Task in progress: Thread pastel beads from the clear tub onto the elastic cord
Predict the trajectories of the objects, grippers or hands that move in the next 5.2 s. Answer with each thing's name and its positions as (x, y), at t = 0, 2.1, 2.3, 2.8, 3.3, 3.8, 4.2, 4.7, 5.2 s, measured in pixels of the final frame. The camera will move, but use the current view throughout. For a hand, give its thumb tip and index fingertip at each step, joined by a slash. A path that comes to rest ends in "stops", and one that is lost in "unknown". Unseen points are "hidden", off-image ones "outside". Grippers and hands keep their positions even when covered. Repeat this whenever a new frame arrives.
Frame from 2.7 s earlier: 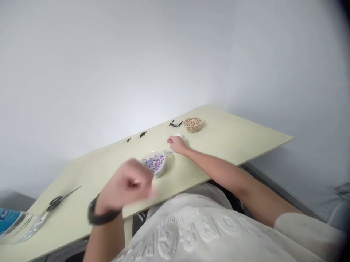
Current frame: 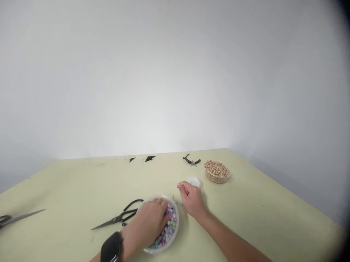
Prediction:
elastic cord with a few threaded beads: (178, 200) hidden hidden hidden hidden hidden hidden (181, 194) (185, 199)
left hand: (169, 213)/(167, 214) (173, 202)/(175, 201) (172, 199)/(172, 201) (174, 199)/(169, 202) (175, 196)/(168, 201) (170, 195)/(169, 200) (170, 195)/(168, 201) (173, 194)/(168, 200) (175, 195)/(168, 201)

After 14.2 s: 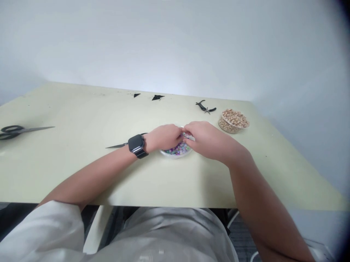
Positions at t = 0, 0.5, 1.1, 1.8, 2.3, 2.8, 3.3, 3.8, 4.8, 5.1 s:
left hand: (181, 137)/(177, 141) (171, 136)/(177, 137) (174, 137)/(176, 136) (174, 133)/(174, 138) (178, 130)/(171, 138) (171, 132)/(167, 140) (174, 132)/(166, 140) (175, 133)/(166, 139) (180, 127)/(166, 139) (180, 127)/(166, 139)
right hand: (188, 140)/(188, 144) (175, 150)/(171, 143) (174, 151)/(175, 147) (172, 147)/(174, 147) (175, 141)/(174, 144) (176, 139)/(182, 146) (173, 141)/(178, 151) (169, 143)/(175, 151) (171, 141)/(172, 145) (171, 141)/(173, 145)

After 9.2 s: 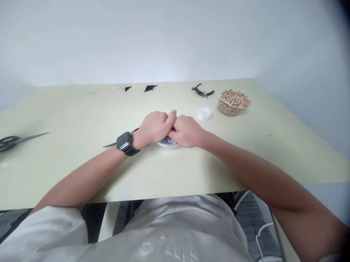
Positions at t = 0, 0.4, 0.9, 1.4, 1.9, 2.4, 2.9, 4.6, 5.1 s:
left hand: (177, 112)/(164, 128) (176, 112)/(162, 126) (175, 111)/(161, 126) (175, 110)/(162, 129) (175, 111)/(161, 125) (174, 106)/(160, 122) (175, 103)/(162, 120) (164, 83)/(156, 105) (162, 25)/(155, 57)
right hand: (168, 130)/(169, 132) (169, 130)/(170, 133) (169, 131)/(173, 135) (169, 129)/(177, 134) (168, 127)/(175, 133) (169, 122)/(177, 130) (168, 120)/(178, 128) (159, 99)/(177, 115) (167, 12)/(181, 64)

